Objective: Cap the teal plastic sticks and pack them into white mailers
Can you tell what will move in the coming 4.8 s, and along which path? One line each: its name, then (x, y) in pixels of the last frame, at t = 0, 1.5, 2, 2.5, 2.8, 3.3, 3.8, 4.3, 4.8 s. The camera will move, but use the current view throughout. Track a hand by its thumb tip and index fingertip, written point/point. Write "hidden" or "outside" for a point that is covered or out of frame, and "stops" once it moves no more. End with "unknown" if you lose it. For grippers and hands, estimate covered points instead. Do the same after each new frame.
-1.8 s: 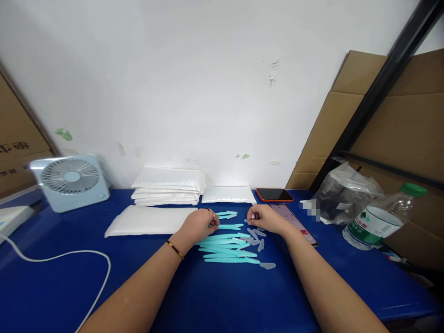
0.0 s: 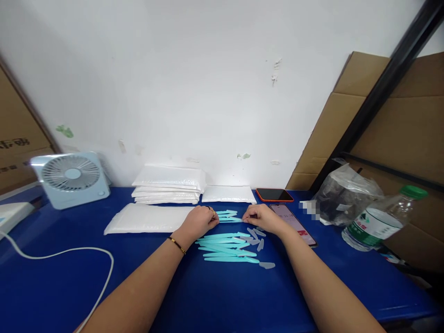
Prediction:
teal plastic stick: hidden hidden hidden (223, 244) (223, 244) (226, 243) (224, 230) (225, 228) (225, 226)
teal plastic stick: hidden (221, 237) (221, 237) (220, 224) (223, 224) hidden hidden hidden hidden
teal plastic stick: (223, 236) (221, 222) (223, 219) hidden hidden hidden hidden hidden hidden
clear plastic cap: hidden hidden hidden hidden hidden (262, 222) (247, 224) (239, 227) (234, 225)
clear plastic cap: hidden (246, 231) (246, 231) (242, 224) (239, 224) hidden hidden hidden hidden
left hand: (218, 221)/(214, 227) (212, 222)/(210, 225) (218, 223)/(216, 220) (215, 223)/(212, 226) (218, 223)/(215, 225) (224, 240)/(222, 237) (219, 231)/(215, 232) (220, 228)/(217, 229) (219, 226)/(218, 225)
right hand: (245, 220)/(244, 223) (245, 222)/(243, 221) (244, 223)/(241, 222) (248, 225)/(246, 226) (240, 225)/(239, 226) (266, 221)/(264, 219) (251, 226)/(249, 225) (241, 228)/(238, 228) (236, 225)/(233, 226)

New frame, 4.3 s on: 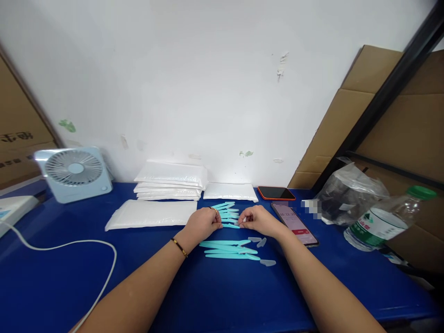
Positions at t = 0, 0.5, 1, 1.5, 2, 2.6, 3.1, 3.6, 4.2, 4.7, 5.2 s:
teal plastic stick: hidden hidden hidden (220, 246) (220, 246) (220, 246) (220, 246) (220, 246) (223, 246) (228, 236) (229, 232)
teal plastic stick: (225, 242) (225, 242) (227, 232) (228, 228) (226, 227) (226, 227) (225, 225) (226, 226) hidden hidden hidden
clear plastic cap: (255, 240) (255, 240) (251, 231) (247, 228) (242, 227) (241, 226) (242, 224) (237, 224) hidden hidden hidden
left hand: (222, 225)/(218, 226) (221, 223)/(219, 222) (222, 233)/(223, 234) (220, 227)/(219, 231) (218, 226)/(217, 230) (218, 224)/(217, 228) (216, 223)/(215, 228) (220, 225)/(218, 229) (226, 243)/(224, 239) (225, 233)/(221, 235) (224, 235)/(221, 234)
right hand: (242, 225)/(240, 226) (238, 223)/(235, 223) (252, 232)/(251, 233) (249, 228)/(248, 228) (244, 228)/(242, 229) (247, 224)/(242, 227) (249, 224)/(243, 227) (241, 226)/(238, 228) (248, 213)/(239, 204) (265, 227)/(263, 223) (261, 237)/(262, 230)

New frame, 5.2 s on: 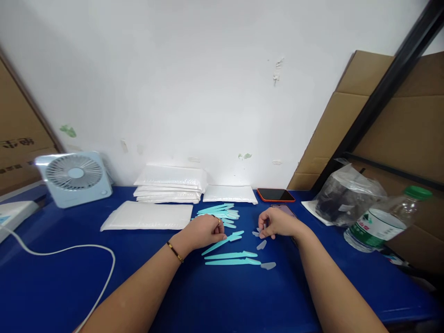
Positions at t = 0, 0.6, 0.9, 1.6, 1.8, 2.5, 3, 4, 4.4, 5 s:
teal plastic stick: (232, 262) (232, 262) (232, 262) (232, 262) (232, 262) (232, 262) (232, 262) (232, 262) (234, 262) (228, 245)
teal plastic stick: (231, 255) (231, 255) (231, 255) (231, 255) (231, 255) (232, 254) (229, 239) (225, 228) hidden hidden
teal plastic stick: (221, 243) (221, 243) (221, 243) (226, 238) (227, 236) (230, 232) hidden hidden hidden hidden
clear plastic cap: (268, 265) (268, 265) (268, 265) (268, 265) (268, 265) (268, 265) (268, 265) (268, 265) (268, 265) (246, 244)
clear plastic cap: (262, 245) (262, 245) (262, 245) (262, 245) (262, 245) (259, 243) (253, 239) (239, 228) hidden hidden
clear plastic cap: (256, 234) (256, 234) (256, 234) (251, 233) (246, 234) hidden hidden hidden hidden hidden
clear plastic cap: (260, 229) (244, 228) (240, 230) hidden hidden hidden hidden hidden hidden hidden
left hand: (224, 238)/(221, 237) (216, 232)/(218, 235) (218, 231)/(218, 234) (221, 237)/(221, 238) (222, 237)/(221, 238) (229, 255)/(226, 248) (223, 238)/(222, 240) (218, 229)/(217, 230) (236, 260)/(232, 247) (224, 244)/(224, 246)
right hand: (261, 239)/(262, 232) (247, 231)/(246, 230) (241, 232)/(240, 232) (253, 237)/(253, 236) (250, 237)/(249, 236) (263, 249)/(261, 241) (256, 245)/(256, 242) (242, 229)/(241, 229) (273, 266)/(264, 253) (247, 247)/(247, 245)

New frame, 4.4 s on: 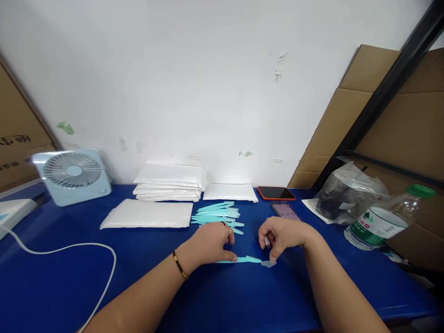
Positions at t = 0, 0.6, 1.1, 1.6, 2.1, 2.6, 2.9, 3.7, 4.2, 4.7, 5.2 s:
white bubble mailer: (148, 214) (148, 214) (148, 214) (148, 214) (148, 214) (148, 214) (148, 214) (148, 214) (146, 216) (190, 274) (203, 261)
bundle of teal plastic sticks: (217, 216) (217, 216) (225, 221) (230, 229) (231, 210) (224, 225) (219, 220) (241, 248) (253, 217) (264, 213) (255, 215)
teal plastic stick: (234, 260) (229, 243) hidden hidden hidden hidden hidden hidden hidden hidden hidden
clear plastic cap: (268, 263) (246, 242) hidden hidden hidden hidden hidden hidden hidden hidden hidden
left hand: (236, 259)/(232, 245) (225, 242)/(224, 244) (230, 242)/(221, 205) (226, 235)/(227, 230) (231, 218)/(231, 215) (231, 227)/(232, 225) (221, 219)/(227, 205) (229, 223)/(226, 227) (191, 221)/(188, 207) (146, 297)/(157, 305) (196, 297)/(204, 261)
right hand: (273, 264)/(265, 251) (248, 246)/(248, 244) (243, 239)/(241, 227) (244, 236)/(237, 227) (227, 209)/(222, 195) (214, 210)/(218, 213) (224, 233)/(225, 220) (229, 260)/(226, 260) (242, 214)/(248, 223) (251, 217)/(256, 221) (251, 220)/(255, 221)

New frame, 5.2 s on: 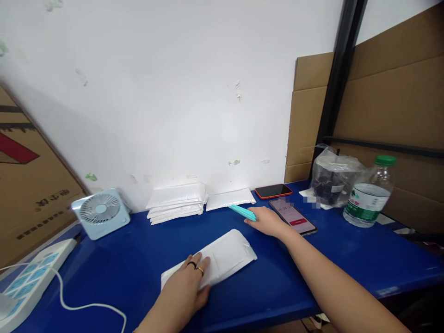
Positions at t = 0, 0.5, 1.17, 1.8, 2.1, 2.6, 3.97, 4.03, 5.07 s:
white bubble mailer: (210, 264) (218, 242) (219, 230) (216, 223) (213, 232) (209, 247) (208, 253) (207, 252) (231, 195)
bundle of teal plastic sticks: (247, 215) (252, 210) (253, 220) (231, 211) (232, 217) (249, 236) hidden hidden hidden
left hand: (206, 292)/(210, 263) (219, 248)/(216, 221) (216, 242)/(219, 223) (219, 232)/(218, 229) (223, 236)/(223, 227) (224, 276)/(221, 227) (241, 296)/(239, 261) (241, 295)/(239, 262) unknown
right hand: (246, 220)/(251, 220) (254, 215)/(255, 212) (265, 214)/(262, 215) (239, 222)/(217, 206) (218, 199)/(219, 205) (254, 213)/(248, 215) (249, 248)/(248, 236) (245, 249)/(245, 239) (258, 182)/(256, 183)

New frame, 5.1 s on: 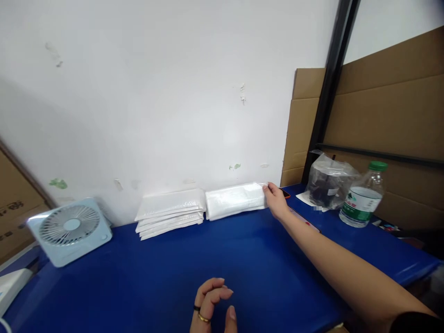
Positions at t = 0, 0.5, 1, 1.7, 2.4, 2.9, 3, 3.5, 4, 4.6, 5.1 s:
white bubble mailer: (236, 201) (227, 203) (234, 199) stops
white bubble mailer: (171, 204) (171, 204) (171, 201) (160, 244) (192, 223) (205, 205) (197, 205) (160, 213) (192, 220) (181, 220) (146, 232)
bunch of teal plastic sticks: hidden hidden hidden hidden (253, 249) (241, 243) (239, 239) (231, 217) (232, 244) (233, 248) (233, 238)
right hand: (265, 187)/(260, 187) (232, 189)/(233, 186) (196, 188)/(198, 188) (246, 232)/(235, 231) (239, 223)/(236, 231) (235, 227)/(231, 232) (235, 221)/(232, 228) (241, 207)/(243, 216) (233, 218)/(236, 223) (222, 245)/(220, 236) (241, 224)/(242, 224)

